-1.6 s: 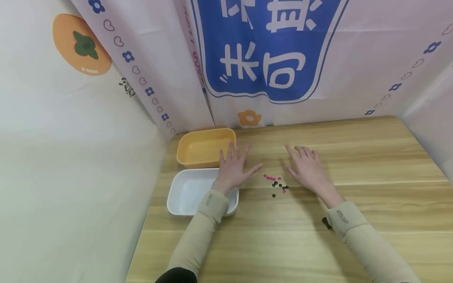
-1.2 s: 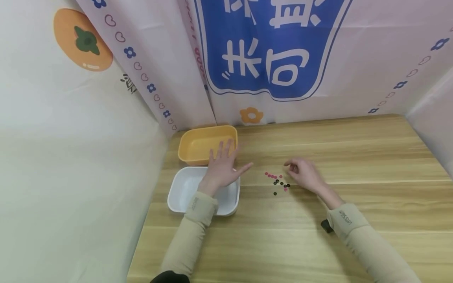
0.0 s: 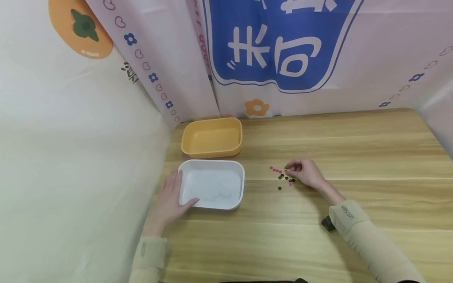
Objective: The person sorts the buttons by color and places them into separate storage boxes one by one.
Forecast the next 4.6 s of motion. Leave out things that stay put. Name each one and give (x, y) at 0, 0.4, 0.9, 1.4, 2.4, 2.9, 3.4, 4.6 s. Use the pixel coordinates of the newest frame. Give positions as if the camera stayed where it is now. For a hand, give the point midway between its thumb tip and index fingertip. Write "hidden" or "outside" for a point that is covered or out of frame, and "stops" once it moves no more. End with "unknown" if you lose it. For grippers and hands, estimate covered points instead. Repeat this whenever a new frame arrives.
pink button: (286, 171) (285, 172) (287, 172) (289, 169) (265, 168) (246, 176) (231, 184) (227, 199)
right hand: (280, 171) (279, 171) (282, 172) (283, 168) (259, 169) (239, 178) (224, 185) (234, 183)

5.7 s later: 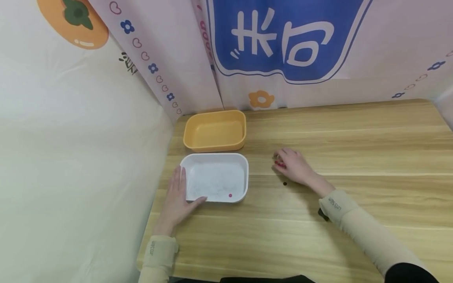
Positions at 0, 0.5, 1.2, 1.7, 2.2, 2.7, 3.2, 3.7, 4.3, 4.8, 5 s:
pink button: (275, 162) (276, 163) (277, 163) (276, 161) (267, 160) (253, 166) (243, 171) (227, 176) (230, 183) stops
right hand: (267, 161) (269, 163) (270, 162) (269, 162) (260, 163) (246, 168) (236, 172) (220, 177) (228, 174) (251, 165) (259, 164)

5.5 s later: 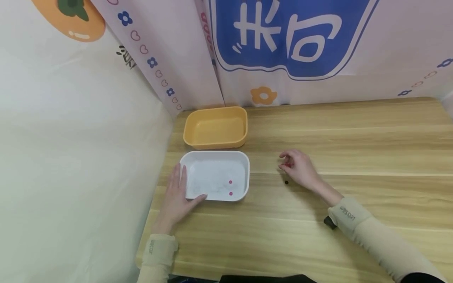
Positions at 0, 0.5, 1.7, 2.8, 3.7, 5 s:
pink button: (281, 165) (281, 165) (281, 164) (255, 168) (228, 172) (233, 186)
right hand: (273, 162) (275, 165) (274, 166) (246, 170) (220, 174) (228, 173)

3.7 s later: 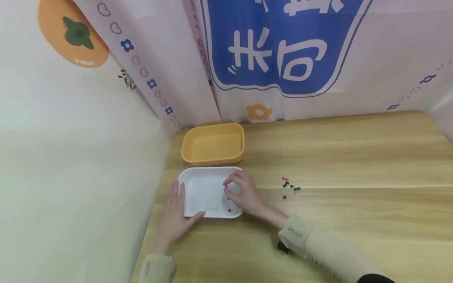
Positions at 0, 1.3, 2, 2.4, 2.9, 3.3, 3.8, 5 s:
pink button: (226, 186) (231, 200) stops
pink button: (284, 178) (284, 178) (284, 178) (284, 178) (284, 183) (283, 184) (284, 177) (259, 170)
right hand: (218, 188) (226, 187) (271, 170) (279, 180) (277, 183) (275, 184) (276, 179) (252, 173)

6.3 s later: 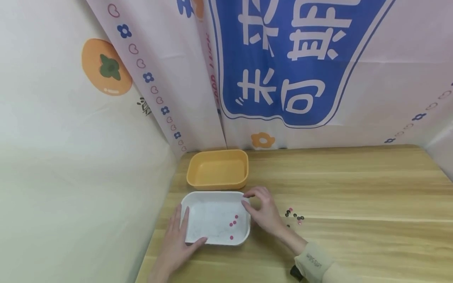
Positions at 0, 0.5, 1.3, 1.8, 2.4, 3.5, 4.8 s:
pink button: (291, 209) hidden hidden (290, 205) (290, 204) (286, 196) (237, 209)
right hand: (237, 199) (261, 198) (281, 203) (282, 208) (283, 205) (278, 198) (230, 210)

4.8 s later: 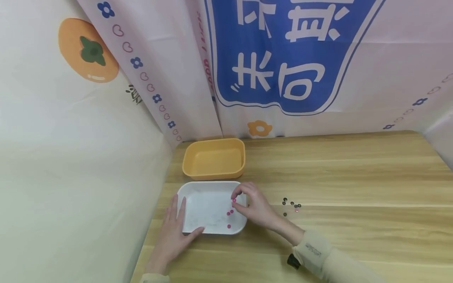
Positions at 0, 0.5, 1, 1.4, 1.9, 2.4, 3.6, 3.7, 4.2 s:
pink button: (297, 210) (297, 210) (297, 210) (297, 210) (296, 209) (297, 209) (294, 207) (292, 206) (269, 205)
right hand: (226, 202) (233, 194) (274, 184) (291, 190) (289, 211) (291, 212) (286, 209) (283, 209) (261, 205)

